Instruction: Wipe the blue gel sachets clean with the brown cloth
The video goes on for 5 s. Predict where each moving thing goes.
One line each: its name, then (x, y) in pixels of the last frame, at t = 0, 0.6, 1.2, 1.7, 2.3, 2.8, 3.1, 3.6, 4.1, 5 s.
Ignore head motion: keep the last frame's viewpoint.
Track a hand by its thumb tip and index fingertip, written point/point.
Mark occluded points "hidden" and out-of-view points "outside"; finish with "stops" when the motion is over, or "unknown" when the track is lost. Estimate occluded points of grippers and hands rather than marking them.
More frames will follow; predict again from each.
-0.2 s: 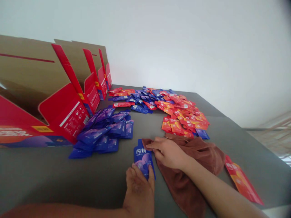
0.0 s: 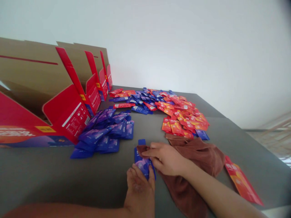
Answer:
right hand: (153, 159)/(143, 157) (153, 159)/(143, 158) (153, 156)/(143, 153) (154, 152)/(144, 150) (153, 154)/(143, 152) (152, 160)/(141, 159) (154, 157)/(143, 154) (154, 153)/(145, 152) (153, 156)/(143, 156) (151, 168)/(141, 169)

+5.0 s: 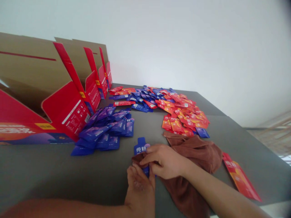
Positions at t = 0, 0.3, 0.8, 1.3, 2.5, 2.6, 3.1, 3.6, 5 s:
right hand: (151, 165)/(141, 166) (153, 154)/(142, 152) (153, 151)/(143, 149) (153, 150)/(143, 148) (154, 150)/(145, 149) (154, 151)/(145, 151) (153, 151)/(143, 150) (152, 159)/(142, 159) (154, 151)/(145, 148)

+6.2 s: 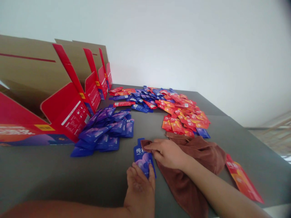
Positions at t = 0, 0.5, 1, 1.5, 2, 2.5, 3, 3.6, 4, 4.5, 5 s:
right hand: (154, 152)/(144, 149) (154, 152)/(144, 149) (153, 154)/(143, 152) (152, 157)/(142, 155) (152, 160)/(141, 159) (151, 163)/(141, 163) (152, 164)/(141, 165) (152, 164)/(141, 165) (153, 157)/(143, 156) (153, 158)/(145, 158) (153, 165)/(143, 168)

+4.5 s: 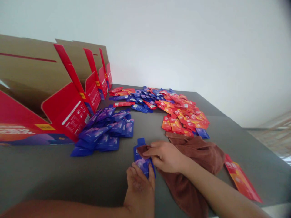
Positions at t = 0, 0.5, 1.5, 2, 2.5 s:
right hand: (153, 158)/(144, 158) (152, 164)/(143, 168) (151, 164)/(140, 165) (153, 150)/(144, 149) (158, 141)/(150, 141)

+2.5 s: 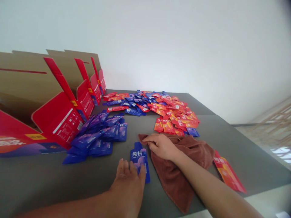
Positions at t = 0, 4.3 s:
brown cloth: (181, 162) (174, 168)
blue gel sachet: (140, 162) (108, 147)
blue gel sachet: (192, 132) (134, 166)
right hand: (150, 143)/(142, 143) (139, 154)/(138, 150)

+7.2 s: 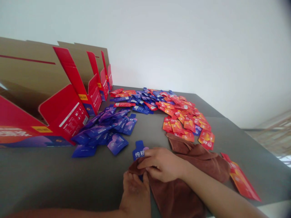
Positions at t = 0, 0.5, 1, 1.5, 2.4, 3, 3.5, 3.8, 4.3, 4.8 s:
right hand: (149, 167)/(138, 168) (149, 165)/(138, 166) (150, 161)/(139, 160) (150, 156)/(140, 153) (150, 171)/(137, 172) (147, 168)/(137, 166) (149, 158)/(139, 157) (147, 163)/(137, 162) (147, 168)/(136, 167) (151, 160)/(140, 159)

